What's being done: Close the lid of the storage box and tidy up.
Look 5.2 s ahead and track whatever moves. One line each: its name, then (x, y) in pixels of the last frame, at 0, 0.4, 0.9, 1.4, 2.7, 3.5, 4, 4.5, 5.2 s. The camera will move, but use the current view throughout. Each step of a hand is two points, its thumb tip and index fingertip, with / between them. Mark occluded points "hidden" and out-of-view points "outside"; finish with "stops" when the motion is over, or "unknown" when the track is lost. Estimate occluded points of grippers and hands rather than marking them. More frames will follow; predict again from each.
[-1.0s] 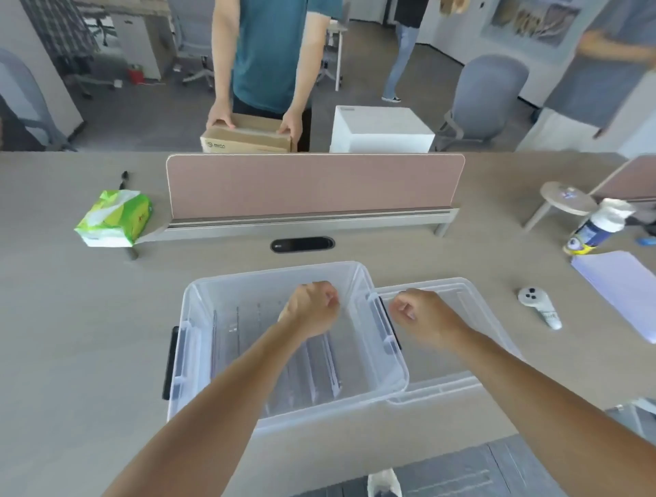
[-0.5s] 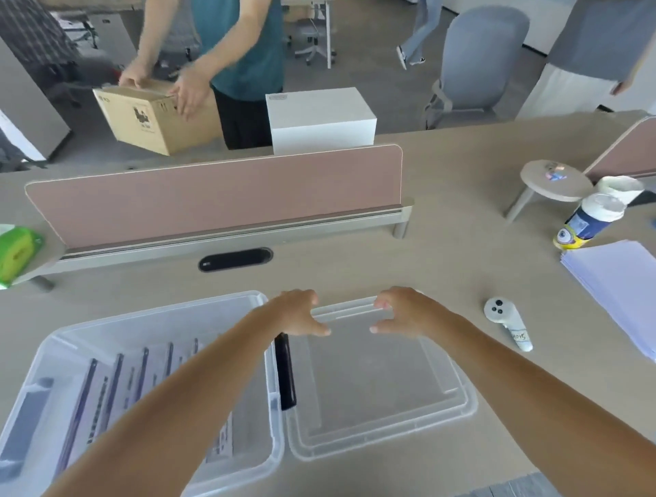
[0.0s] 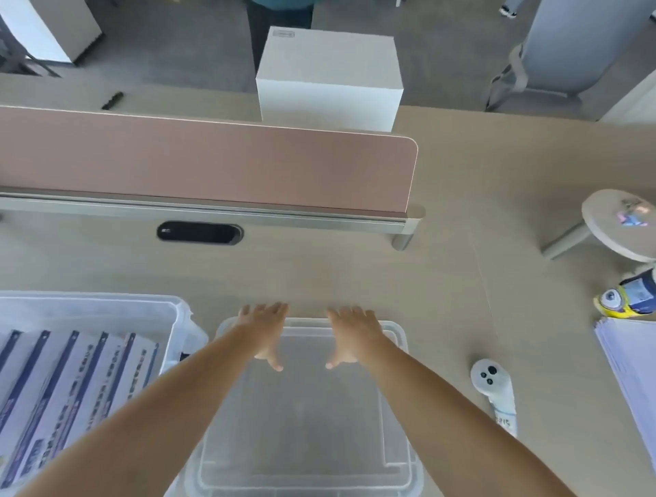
clear plastic storage box lid: (304, 410) (308, 412) (320, 364) (166, 298) (32, 406) (47, 399) (34, 387) (25, 390) (58, 377)
left hand: (282, 371)/(282, 308) (281, 359)/(283, 319) (286, 313)/(285, 269) (102, 235)/(89, 220) outside (10, 315)/outside (9, 374)/(19, 322) outside outside
right hand: (328, 367)/(332, 317) (340, 357)/(341, 315) (361, 319)/(367, 310) (251, 317)/(224, 295) (158, 397)/(191, 403) (89, 320)/(118, 277) (9, 386)/(20, 342) (26, 419)/(75, 356) (155, 352)/(201, 369)

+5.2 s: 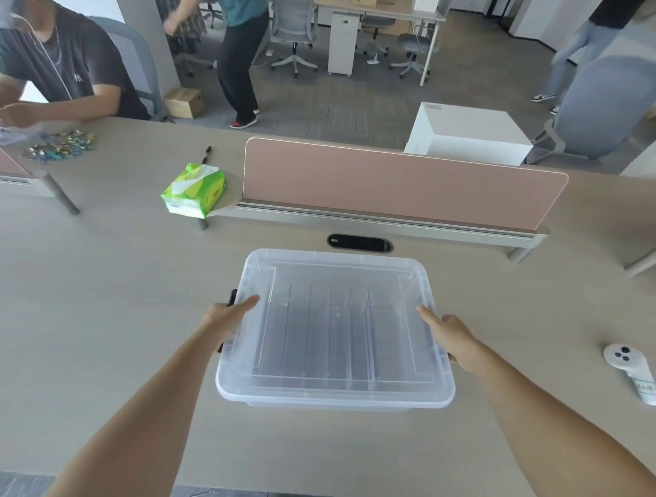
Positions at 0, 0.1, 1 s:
left hand: (258, 300)/(243, 320) (259, 303)/(237, 320) (287, 304)/(236, 284)
right hand: (417, 306)/(432, 326) (416, 308)/(435, 330) (393, 298)/(428, 304)

